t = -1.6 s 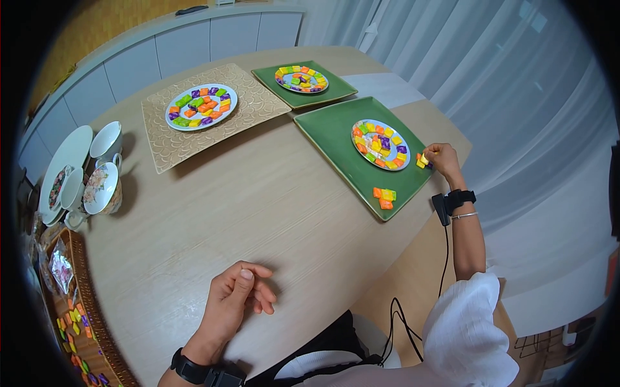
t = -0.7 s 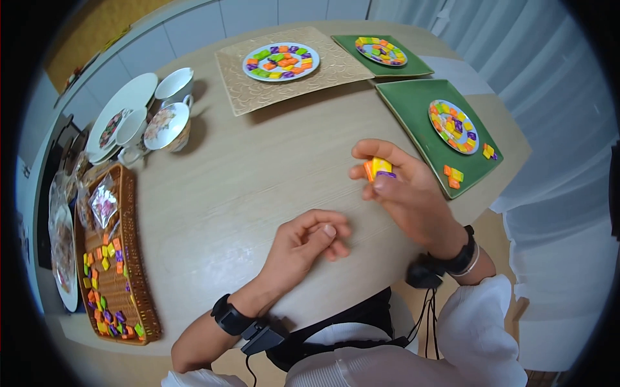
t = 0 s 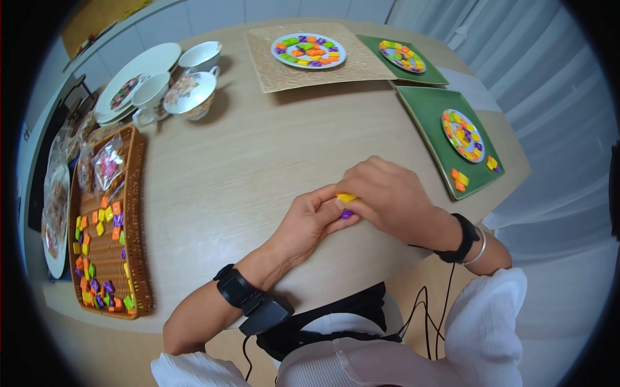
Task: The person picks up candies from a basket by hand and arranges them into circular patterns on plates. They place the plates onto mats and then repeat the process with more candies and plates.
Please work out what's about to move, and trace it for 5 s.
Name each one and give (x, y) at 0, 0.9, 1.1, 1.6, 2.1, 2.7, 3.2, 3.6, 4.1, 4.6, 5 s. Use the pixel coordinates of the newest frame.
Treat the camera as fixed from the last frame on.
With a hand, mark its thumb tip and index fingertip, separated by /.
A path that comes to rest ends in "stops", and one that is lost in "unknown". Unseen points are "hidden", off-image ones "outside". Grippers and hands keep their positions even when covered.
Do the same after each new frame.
yellow wrapped candy: (346, 197) (430, 94) (426, 104) (426, 105) (426, 106) (426, 106) (426, 106) (426, 106) (426, 106) hidden hidden
purple wrapped candy: (346, 214) (348, 218) (349, 220) (350, 216) (355, 216) hidden hidden hidden (418, 99) stops
left hand: (346, 199)/(356, 189) (355, 222)/(367, 203) (355, 224)/(367, 205) (354, 221)/(359, 189) (355, 218)/(356, 186) (355, 223)/(365, 201) (353, 225)/(366, 203) (354, 226)/(367, 205) (354, 226)/(367, 207) (359, 223)/(370, 209) (309, 179)/(323, 164)
right hand: (354, 204)/(348, 190) (432, 95)/(430, 93) (434, 102)/(431, 101) (403, 108)/(396, 102) (363, 216)/(359, 203) (424, 90)/(426, 90) (441, 101)/(440, 97) (430, 96)/(431, 91) (433, 100)/(428, 90) (434, 94)/(426, 79) (403, 233)/(390, 212)

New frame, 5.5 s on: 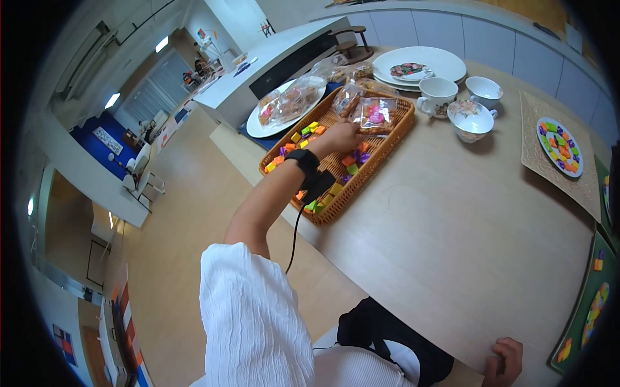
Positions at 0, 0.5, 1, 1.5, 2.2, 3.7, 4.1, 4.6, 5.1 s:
purple wrapped candy: hidden hidden hidden hidden (531, 268) (599, 246) (598, 252) stops
left hand: (361, 140)/(356, 134) (358, 164)/(350, 151) (351, 170)/(355, 150) (334, 165)/(338, 164) (542, 254)/(548, 251) (545, 281)/(548, 285) (547, 279)/(548, 285) (545, 267)/(549, 274) (541, 270)/(548, 271)
right hand: (493, 355)/(498, 345) (493, 354)/(495, 348) (493, 354)/(494, 349) (491, 356)/(490, 351) (523, 286)/(539, 262) (598, 250)/(601, 246) (607, 251)/(607, 249) (569, 260)/(570, 251) (533, 301)/(548, 280)

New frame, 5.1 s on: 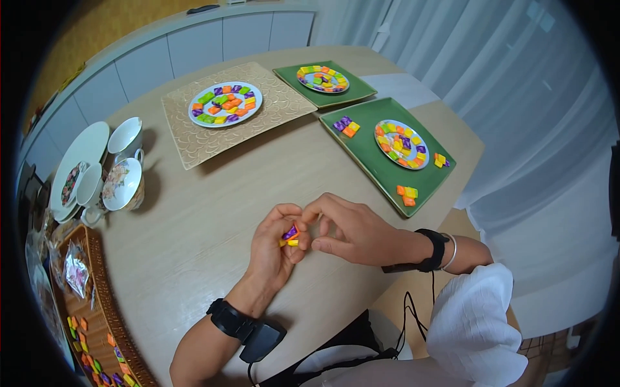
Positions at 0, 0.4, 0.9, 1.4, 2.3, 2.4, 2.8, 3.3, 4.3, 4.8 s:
yellow wrapped candy: (293, 242) (298, 238) (306, 256) (305, 257) (302, 259) (302, 259) (344, 117) (344, 124) stops
yellow wrapped candy: (283, 243) (285, 244) (288, 245) (277, 250) (282, 256) (281, 256) (282, 248) (282, 240) (279, 237) (275, 234)
left hand: (291, 222)/(298, 213) (296, 214)/(300, 212) (303, 222)/(310, 224) (282, 226)/(296, 225) (288, 231)/(304, 233) (285, 229)/(301, 231) (294, 223)/(301, 221) (298, 224)/(307, 225) (297, 222)/(304, 220) (253, 198)/(283, 193)
right hand: (316, 249)/(306, 222) (314, 237)/(306, 224) (305, 244)/(298, 224) (293, 245)/(283, 224) (302, 268)/(288, 266) (303, 265)/(289, 262) (345, 127)/(345, 120) (344, 123)/(349, 112) (350, 125)/(352, 112) (297, 239)/(283, 222)

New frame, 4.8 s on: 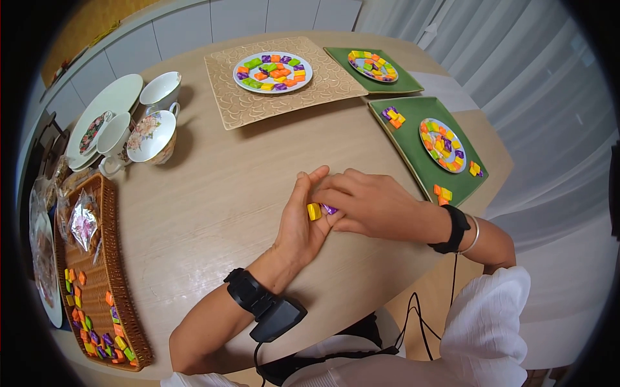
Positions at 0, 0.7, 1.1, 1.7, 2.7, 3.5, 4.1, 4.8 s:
yellow wrapped candy: (314, 211) (319, 213) (319, 212) (332, 186) (435, 108) stops
purple wrapped candy: (330, 208) (334, 201) (334, 201) (346, 183) (442, 99) (437, 118) (436, 116) (434, 113)
left hand: (298, 170)/(329, 171) (304, 174)/(339, 181) (300, 173)/(339, 177) (305, 169)/(343, 168) (317, 176)/(347, 186) (321, 176)/(346, 187) stops
right hand: (337, 220)/(328, 200) (333, 210)/(327, 195) (338, 209)/(327, 195) (346, 193)/(339, 171) (439, 110)/(439, 101) (441, 117)/(442, 107) (439, 119)/(438, 113) (437, 116)/(436, 112)

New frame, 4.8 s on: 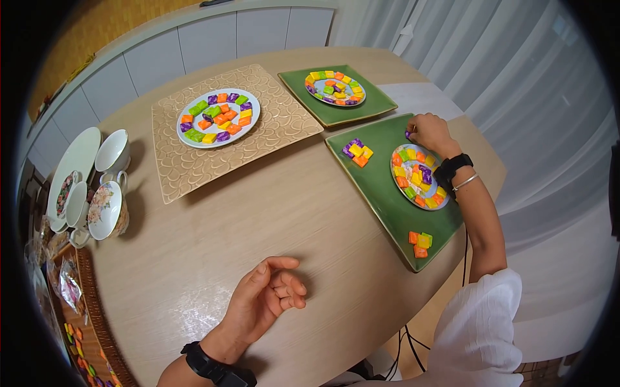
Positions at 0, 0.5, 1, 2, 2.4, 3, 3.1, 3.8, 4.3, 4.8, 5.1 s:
purple wrapped candy: hidden hidden hidden hidden (112, 370) (155, 377) (167, 377) (334, 337) (394, 206) (414, 155) (419, 139)
yellow wrapped candy: hidden hidden hidden hidden hidden hidden hidden (309, 339) (317, 308) (322, 285) (326, 283)
green wrapped candy: hidden hidden hidden hidden hidden hidden hidden hidden (337, 305) (313, 301) (317, 299)
orange wrapped candy: hidden hidden hidden hidden hidden hidden hidden (319, 384) (333, 311) (299, 309) (305, 309)
left hand: (258, 260)/(293, 264) (257, 260)/(294, 264) (257, 261)/(294, 265) (113, 335)/(121, 325) (119, 373)/(107, 353) (115, 378)/(110, 375) (111, 377)/(108, 375) (326, 347)/(329, 339) (348, 281)/(348, 272) (319, 293)/(327, 274) (326, 294)/(335, 272)
right hand: (413, 138)/(413, 133) (422, 137)/(424, 131) (413, 132)/(412, 125) (345, 349)/(337, 342) (341, 350)/(335, 349) (346, 349)/(339, 348) (345, 351)/(339, 350) (338, 345)/(320, 310) (397, 212)/(397, 197) (424, 141)/(427, 138) (429, 143)/(429, 139)

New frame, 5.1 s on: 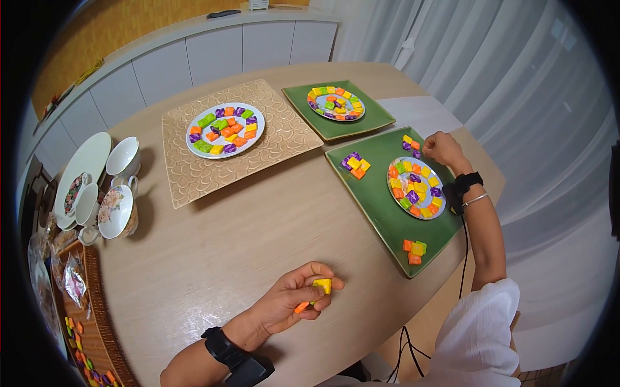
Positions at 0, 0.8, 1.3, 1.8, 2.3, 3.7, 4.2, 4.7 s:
yellow wrapped candy: (323, 285) (340, 303) (359, 300) (436, 148) (409, 141) stops
green wrapped candy: (314, 299) (335, 307) (342, 320) (340, 311) (336, 307) (462, 219) (461, 217) (463, 214)
orange wrapped candy: (301, 307) (313, 327) (318, 335) (317, 331) (315, 331) hidden hidden hidden
left hand: (322, 295)/(331, 274) (338, 312)/(355, 284) (346, 319)/(360, 288) (333, 323)/(359, 300) (333, 322)/(359, 302) (354, 323)/(364, 321) stops
right hand: (425, 155)/(425, 152) (358, 288)/(343, 272) (374, 302)/(370, 289) (439, 154)/(439, 144) (418, 147)/(417, 135) (465, 221)/(471, 213) (463, 219)/(467, 212) (464, 215)/(468, 208)

